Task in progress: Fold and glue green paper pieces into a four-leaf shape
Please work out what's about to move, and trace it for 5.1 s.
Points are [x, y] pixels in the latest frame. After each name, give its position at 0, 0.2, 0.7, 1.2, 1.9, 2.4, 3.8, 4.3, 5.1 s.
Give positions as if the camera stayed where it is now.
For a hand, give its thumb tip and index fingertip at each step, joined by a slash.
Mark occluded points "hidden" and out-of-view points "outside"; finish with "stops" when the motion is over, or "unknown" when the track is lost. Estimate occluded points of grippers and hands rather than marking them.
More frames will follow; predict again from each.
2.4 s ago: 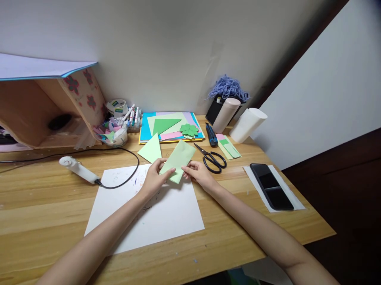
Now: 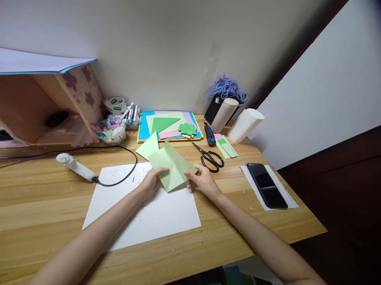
creased light green paper square: [173, 166] [175, 167] [180, 172] [181, 164] [179, 169] [180, 171] [177, 180] stops
left hand: [170, 168]/[173, 162] [169, 170]/[172, 163] [170, 169]/[177, 165] [171, 170]/[178, 163] [174, 169]/[171, 166] [172, 168]/[169, 173] [176, 173]/[174, 176] stops
right hand: [185, 174]/[190, 175] [194, 168]/[193, 156] [194, 178]/[192, 176] [193, 166]/[190, 162] [191, 165]/[197, 160] [192, 165]/[197, 169] [187, 171]/[193, 175] [187, 170]/[194, 175] [186, 171]/[184, 170]

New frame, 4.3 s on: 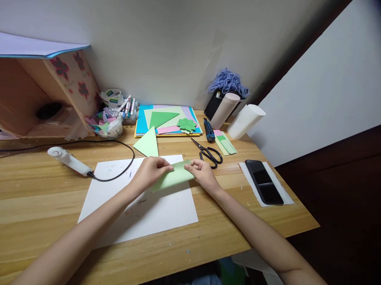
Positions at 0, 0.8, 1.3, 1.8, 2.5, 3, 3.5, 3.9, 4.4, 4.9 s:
creased light green paper square: [175, 176] [176, 174] [178, 171] [177, 172] [176, 171] [177, 170] [171, 172] [165, 164] [173, 176] [179, 164]
left hand: [174, 168]/[172, 171] [174, 166]/[172, 171] [172, 164]/[170, 170] [172, 163]/[169, 170] [172, 163]/[169, 171] [178, 165]/[176, 168] [175, 163]/[172, 165] [168, 156]/[166, 158] [177, 173]/[175, 167] [166, 160]/[164, 161]
right hand: [186, 165]/[192, 170] [184, 167]/[182, 166] [177, 174]/[175, 172] [183, 163]/[183, 170] [182, 168]/[178, 170] [181, 170]/[180, 172] [176, 181]/[179, 182] [176, 190]/[180, 189] [182, 170]/[183, 171] [194, 161]/[192, 166]

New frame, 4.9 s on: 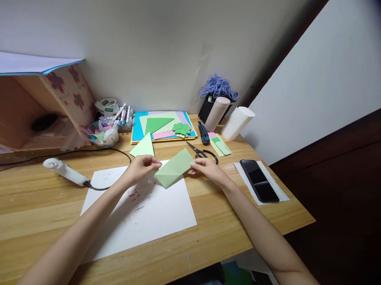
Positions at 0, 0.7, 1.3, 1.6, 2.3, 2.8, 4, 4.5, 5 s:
creased light green paper square: [175, 168] [179, 153] [166, 149] [163, 146] [165, 146] [166, 147] [167, 147] [171, 149] [172, 149]
black scissors: [200, 153] [200, 153] [199, 153] [197, 151] [187, 169] [188, 170] [188, 170] [189, 169] [190, 168]
left hand: [162, 165]/[161, 166] [186, 157]/[183, 158] [181, 149]/[177, 150] [178, 146]/[178, 156] [176, 145]/[176, 158] [176, 146]/[176, 158] [178, 147]/[178, 158] [181, 148]/[181, 160] [182, 149]/[181, 162]
right hand: [189, 164]/[188, 169] [195, 156]/[194, 158] [207, 159]/[207, 154] [199, 160]/[201, 158] [192, 164]/[180, 176] [191, 166]/[182, 177] [187, 167]/[181, 177] [187, 165]/[183, 174] [188, 164]/[182, 173]

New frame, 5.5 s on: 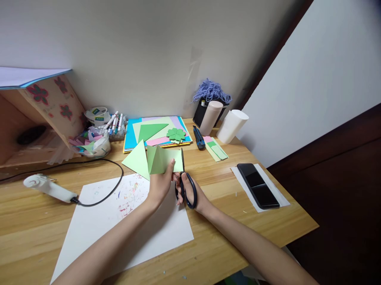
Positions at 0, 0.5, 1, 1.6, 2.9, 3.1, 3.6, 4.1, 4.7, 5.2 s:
creased light green paper square: [165, 160] [164, 159] [162, 157] [163, 144] [160, 144] [160, 144] [177, 167] [173, 174] [179, 165] [178, 163]
black scissors: [185, 177] [185, 175] [189, 171] [187, 176] [181, 185] [181, 184] [199, 163] [200, 164] [206, 162] [203, 163]
left hand: [176, 160]/[175, 176] [175, 159]/[174, 170] [168, 166]/[169, 159] [167, 153]/[163, 160] [162, 151]/[157, 161] [161, 151]/[156, 161] [180, 171]/[179, 175] [178, 163]/[176, 171] [175, 166]/[187, 169] [180, 160]/[180, 162]
right hand: [182, 173]/[173, 181] [182, 173]/[178, 181] [185, 168]/[182, 178] [188, 170]/[178, 184] [181, 180]/[175, 195] [180, 180]/[176, 195] [186, 168]/[189, 169] [186, 168]/[191, 167] [196, 161]/[195, 165] [190, 166]/[194, 168]

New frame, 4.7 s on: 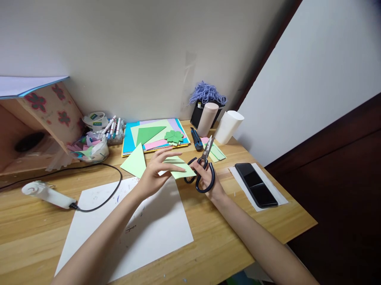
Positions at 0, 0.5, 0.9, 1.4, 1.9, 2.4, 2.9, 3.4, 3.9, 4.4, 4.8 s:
creased light green paper square: [177, 167] [175, 165] [170, 162] [168, 162] [175, 160] [168, 166] [160, 174] [165, 175] [164, 180] [151, 173] [147, 172]
black scissors: [203, 163] [200, 164] [194, 167] [193, 168] [198, 165] [189, 180] [194, 183] [198, 166] [196, 169] [184, 177] [179, 188]
left hand: [172, 169]/[184, 171] [177, 163]/[178, 164] [173, 162]/[172, 157] [171, 161]/[170, 157] [181, 171]/[180, 171] [165, 155]/[176, 164] [158, 173]/[163, 166] [167, 175]/[170, 171] [170, 162]/[167, 171] [161, 155]/[158, 159] [156, 153]/[155, 157]
right hand: [193, 162]/[192, 167] [187, 168]/[191, 170] [179, 177]/[186, 174] [179, 178]/[186, 174] [184, 173]/[190, 170] [195, 173]/[189, 174] [189, 174]/[189, 174] [183, 173]/[191, 175] [180, 177]/[187, 179] [186, 171]/[178, 188] [182, 183]/[176, 205]

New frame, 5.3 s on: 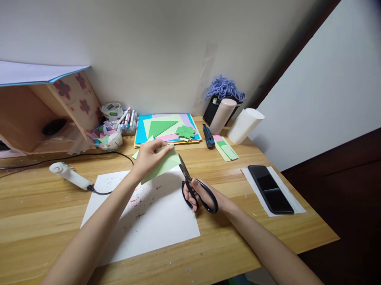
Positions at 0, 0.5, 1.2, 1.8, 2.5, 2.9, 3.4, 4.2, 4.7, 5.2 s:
creased light green paper square: [161, 165] [161, 165] [160, 165] [163, 166] [164, 168] [165, 169] stops
black scissors: [190, 182] [190, 182] [189, 180] [189, 180] [189, 179] [190, 180] [190, 179] [191, 180] [193, 176] [209, 170]
left hand: [173, 147]/[169, 152] [173, 148]/[169, 152] [169, 144]/[164, 154] [172, 146]/[167, 156] [174, 148]/[169, 158] [176, 149]/[169, 160] [176, 149]/[168, 159] [179, 152]/[170, 161] [179, 152]/[170, 162] [168, 160]/[167, 158]
right hand: [193, 179]/[187, 199] [194, 178]/[187, 199] [187, 183]/[189, 196] [188, 181]/[188, 194] [187, 181]/[189, 193] [191, 180]/[188, 193] [187, 180]/[188, 194] [185, 180]/[188, 194] [196, 171]/[188, 188] [204, 174]/[213, 180]

